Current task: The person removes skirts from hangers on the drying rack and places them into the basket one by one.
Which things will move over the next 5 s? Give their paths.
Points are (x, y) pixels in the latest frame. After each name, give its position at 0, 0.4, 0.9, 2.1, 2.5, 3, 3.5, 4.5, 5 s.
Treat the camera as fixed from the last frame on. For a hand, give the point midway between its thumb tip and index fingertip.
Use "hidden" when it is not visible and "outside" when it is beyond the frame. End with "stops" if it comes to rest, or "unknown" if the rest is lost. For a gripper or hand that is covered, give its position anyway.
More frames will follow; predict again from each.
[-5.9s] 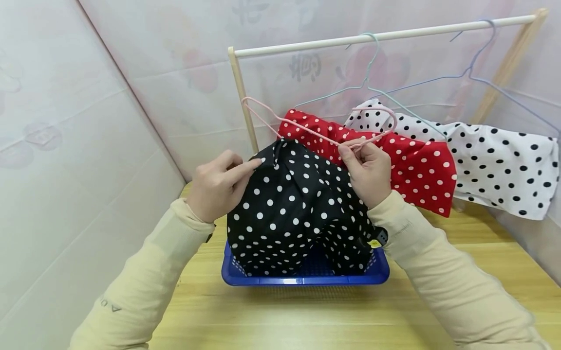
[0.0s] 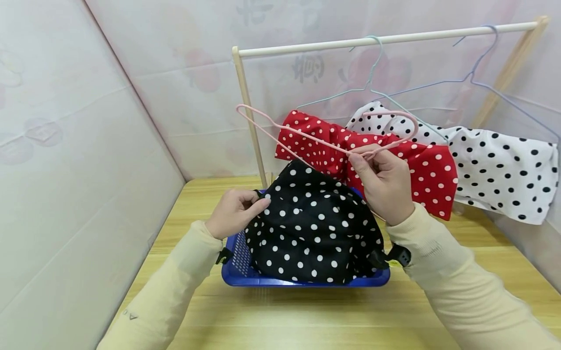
black polka-dot skirt: (312, 227) (307, 232) (304, 235) (305, 240) stops
pink wire hanger: (342, 156) (341, 158) (339, 160) (318, 193) (318, 205) (314, 202) (310, 199) (308, 203) (320, 188)
left hand: (263, 210) (251, 219) (245, 235) (241, 203) (245, 217) (241, 222) (240, 222) (241, 227) (237, 228)
right hand: (358, 154) (360, 154) (357, 156) (335, 196) (326, 209) (346, 212) (379, 219) (392, 230) (402, 220)

